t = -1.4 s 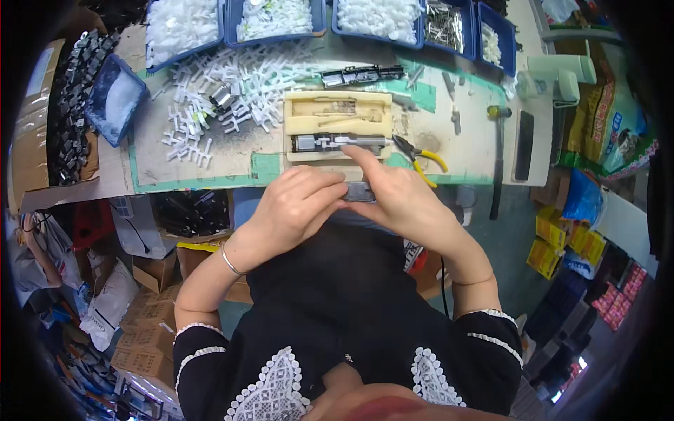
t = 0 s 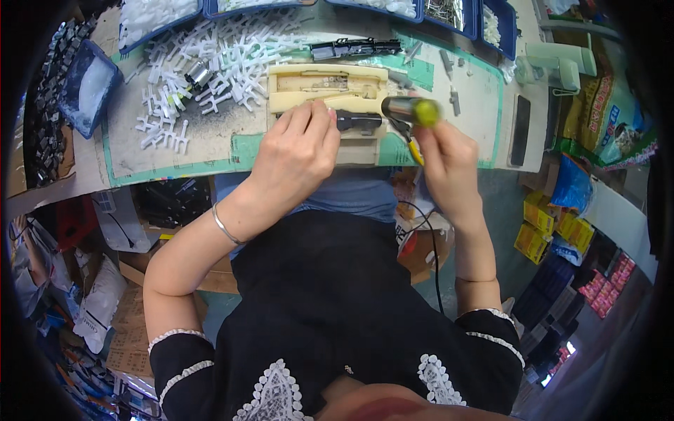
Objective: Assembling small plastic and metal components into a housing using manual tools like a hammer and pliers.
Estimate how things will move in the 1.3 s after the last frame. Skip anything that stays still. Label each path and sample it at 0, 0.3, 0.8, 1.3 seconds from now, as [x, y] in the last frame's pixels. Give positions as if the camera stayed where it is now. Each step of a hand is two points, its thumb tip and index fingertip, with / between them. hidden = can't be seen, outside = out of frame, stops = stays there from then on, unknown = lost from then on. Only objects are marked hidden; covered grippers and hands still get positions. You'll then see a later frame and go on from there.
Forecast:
small hammer with yellow-tipped head: [423, 126] [435, 140] [376, 131] [335, 141]
black plastic housing cover: [337, 120] [336, 121] [322, 116] hidden
left hand: [321, 137]/[329, 113] [322, 136]/[331, 112] [330, 172]/[328, 169] [326, 174]/[330, 166]
right hand: [413, 132]/[410, 106] [414, 135]/[409, 114] [349, 118]/[346, 104] [298, 136]/[295, 109]

